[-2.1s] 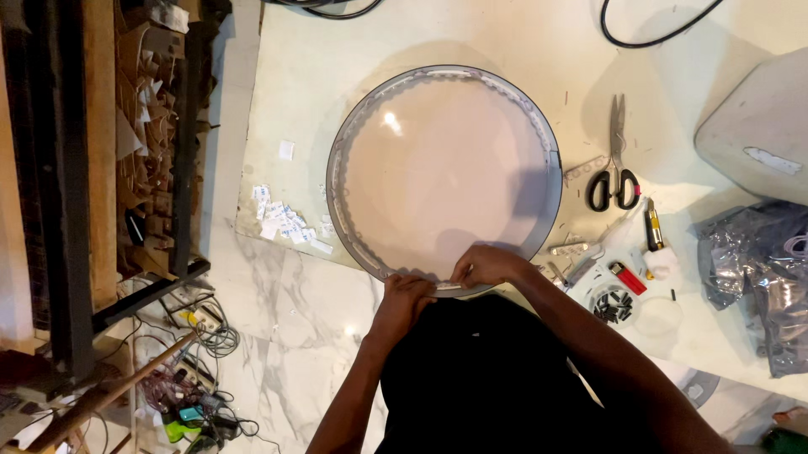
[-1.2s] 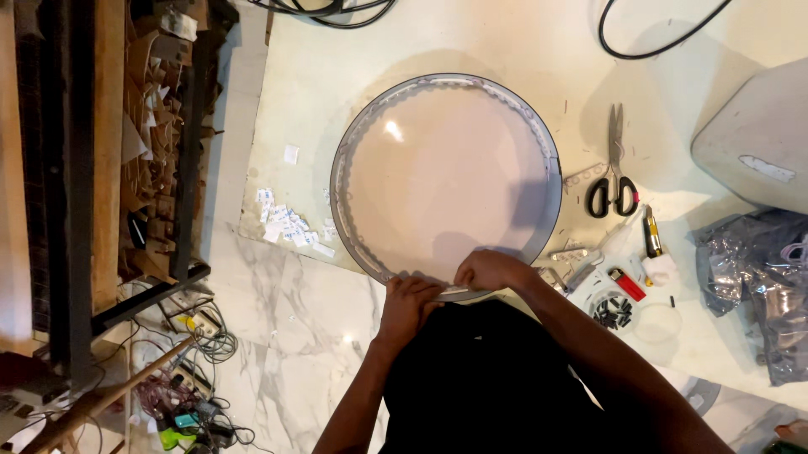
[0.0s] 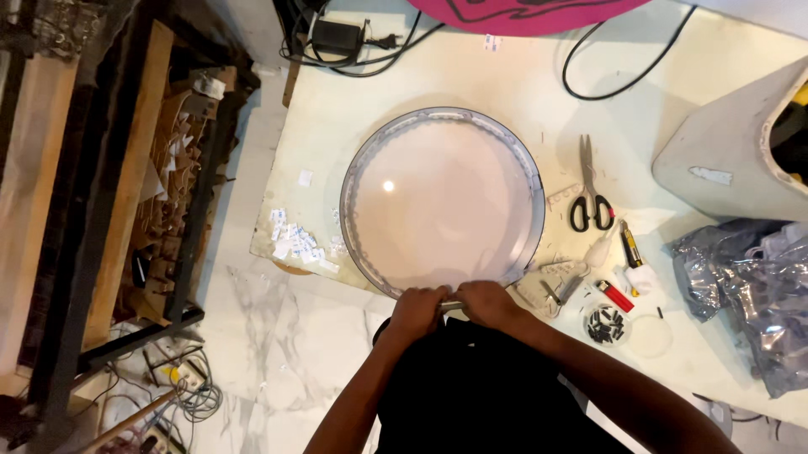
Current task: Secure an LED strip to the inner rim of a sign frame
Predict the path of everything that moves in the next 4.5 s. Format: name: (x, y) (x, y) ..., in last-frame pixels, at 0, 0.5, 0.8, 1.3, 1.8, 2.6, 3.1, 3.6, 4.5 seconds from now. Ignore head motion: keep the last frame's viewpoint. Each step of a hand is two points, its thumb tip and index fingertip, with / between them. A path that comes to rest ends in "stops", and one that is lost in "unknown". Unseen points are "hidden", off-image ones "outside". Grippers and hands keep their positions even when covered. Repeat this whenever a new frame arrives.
white LED module strip: (451, 296) (452, 297) (450, 298) (450, 300) (453, 298) (457, 299) (483, 292) (453, 289) (456, 282)
left hand: (443, 308)/(445, 300) (442, 307)/(445, 300) (443, 307)/(445, 302) (446, 308)/(445, 304) (445, 308)/(446, 300) (456, 313)/(449, 304) (449, 315)/(447, 308) (409, 304)/(404, 292) (428, 294)/(434, 293)
right hand: (463, 308)/(462, 303) (462, 306)/(458, 304) (462, 306)/(456, 302) (456, 308)/(455, 306) (460, 305)/(459, 301) (457, 304)/(461, 302) (506, 286)/(513, 277) (466, 282)/(468, 279) (470, 284)/(465, 268)

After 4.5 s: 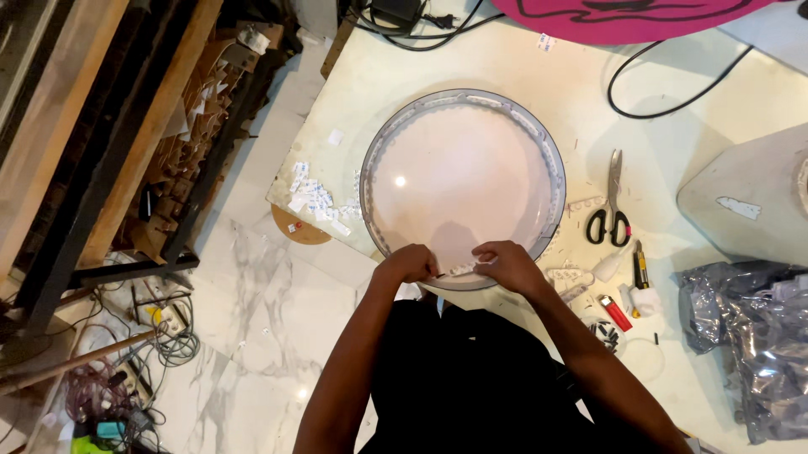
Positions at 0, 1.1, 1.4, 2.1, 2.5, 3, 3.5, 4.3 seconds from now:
small adhesive backing paper: hidden hidden hidden hidden (452, 263) (327, 225) hidden hidden
left hand: (430, 276)/(436, 277) (433, 278)/(440, 272) (433, 276)/(441, 276) (467, 273)/(467, 274) (451, 264)/(453, 257) (333, 226)/(317, 200) (417, 245)/(424, 235) (441, 281)/(437, 255)
right hand: (475, 270)/(473, 256) (468, 265)/(471, 261) (472, 270)/(468, 262) (469, 274)/(471, 267) (467, 271)/(466, 264) (470, 274)/(469, 271) (464, 258)/(468, 265) (466, 277)/(464, 280)

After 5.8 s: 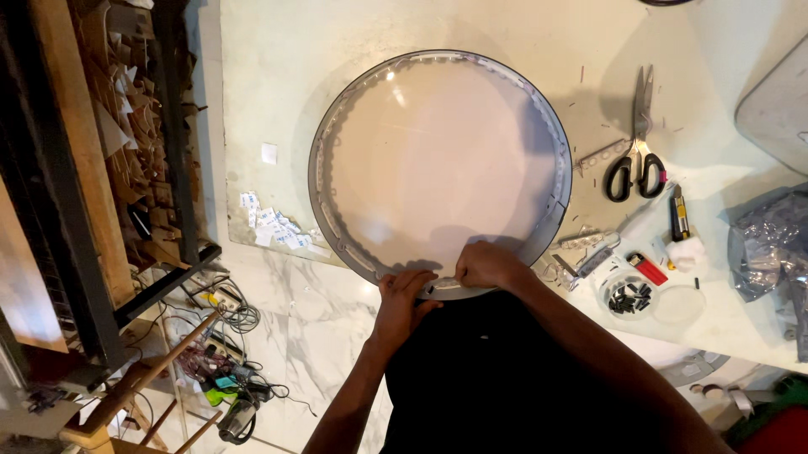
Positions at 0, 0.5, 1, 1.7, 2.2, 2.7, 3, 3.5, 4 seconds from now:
white LED module strip: (446, 282) (448, 282) (449, 285) (450, 284) (447, 286) (446, 283) (447, 289) (458, 297) (484, 272)
left hand: (440, 304)/(437, 275) (442, 302)/(440, 287) (440, 302)/(441, 283) (441, 302)/(440, 284) (443, 299)/(443, 287) (438, 300)/(439, 288) (440, 306)/(440, 296) (367, 274)/(333, 265) (369, 260)/(320, 252)
right hand: (461, 279)/(456, 282) (467, 281)/(458, 284) (469, 281)/(458, 281) (470, 295)/(463, 288) (455, 289)/(454, 284) (457, 285)/(458, 280) (460, 294)/(462, 285) (531, 229)/(551, 194) (502, 246)/(500, 239)

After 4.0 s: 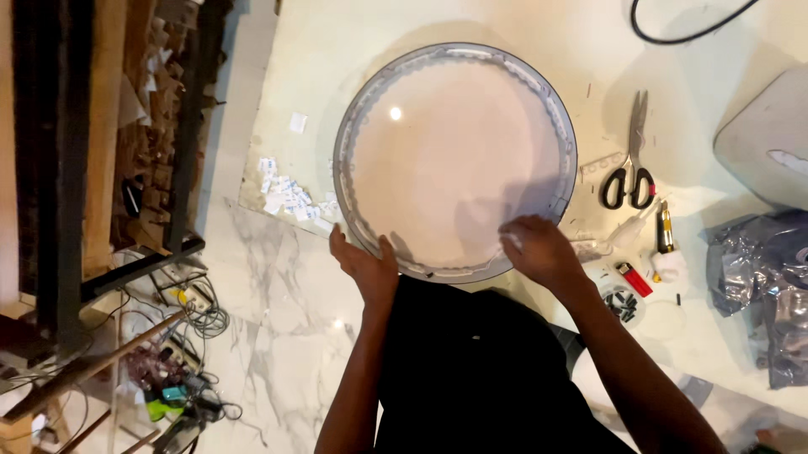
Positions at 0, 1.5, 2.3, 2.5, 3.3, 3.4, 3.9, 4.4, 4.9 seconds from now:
round sign frame: (456, 163) (451, 191) (448, 198) stops
white LED module strip: (486, 261) (466, 294) (453, 295) (454, 292) (459, 302) (463, 296) (461, 299) (456, 315) (454, 311)
left hand: (379, 239)/(336, 223) (338, 205)/(332, 184) (429, 296)/(437, 299) (429, 303)/(432, 296) (468, 314)/(462, 297) (464, 304)/(460, 300) (457, 298)/(456, 295) (306, 266)/(306, 262) (378, 273)/(362, 252)
right hand: (504, 239)/(503, 234) (474, 295)/(461, 289) (472, 294)/(462, 287) (476, 296)/(473, 283) (466, 293)/(471, 285) (466, 293)/(468, 286) (465, 290)/(465, 286) (475, 315)/(476, 307) (468, 303)/(472, 302)

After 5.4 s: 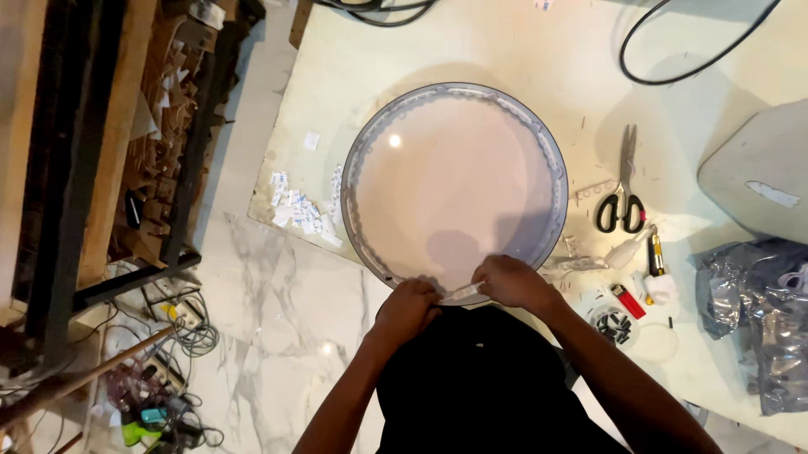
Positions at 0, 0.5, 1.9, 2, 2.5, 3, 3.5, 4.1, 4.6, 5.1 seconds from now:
white LED module strip: (462, 293) (456, 279) (457, 271) (459, 270) (458, 270) (460, 275) (459, 287) (478, 293) (478, 293) (507, 285)
left hand: (440, 311)/(440, 301) (440, 300)/(438, 298) (443, 301)/(441, 290) (444, 301)/(444, 289) (444, 302)/(445, 290) (443, 307)/(447, 292) (444, 303)/(448, 294) (447, 301)/(451, 293) (438, 310)/(431, 283) (497, 283)/(492, 276)
right hand: (478, 290)/(474, 285) (471, 293)/(464, 292) (469, 295)/(465, 294) (467, 293)/(464, 294) (471, 291)/(467, 295) (474, 309)/(461, 292) (462, 304)/(460, 300) (533, 282)/(521, 246) (595, 316)/(599, 320) (612, 233)/(629, 214)

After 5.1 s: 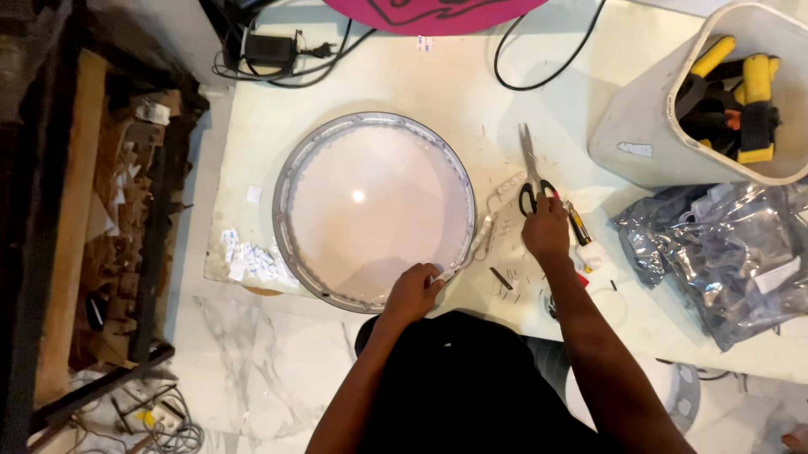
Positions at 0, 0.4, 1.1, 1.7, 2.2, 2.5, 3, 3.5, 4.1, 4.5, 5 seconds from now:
white LED module strip: (444, 275) (434, 283) (417, 278) (416, 289) (415, 288) (416, 289) (418, 286) (419, 286) (392, 279) (380, 282) (376, 287)
black-handled scissors: (533, 177) (536, 182) (492, 312) (445, 287) (444, 287) (444, 286) (441, 286) (441, 288) (524, 200) (495, 179) (492, 183)
left hand: (442, 281)/(438, 276) (433, 287)/(436, 281) (419, 272)/(424, 269) (425, 280)/(430, 276) (423, 277)/(431, 276) (422, 278)/(432, 276) (423, 276)/(431, 278) (425, 277)/(432, 276) (403, 282)/(401, 256) (392, 272)/(389, 271) (390, 278)/(381, 282)
right hand: (532, 215)/(540, 196) (526, 213)/(546, 191) (501, 334)/(489, 312) (453, 309)/(447, 297) (451, 307)/(449, 298) (454, 299)/(447, 297) (454, 297)/(446, 297) (448, 305)/(443, 297) (516, 228)/(531, 200) (511, 206)/(510, 180) (475, 232)/(465, 196)

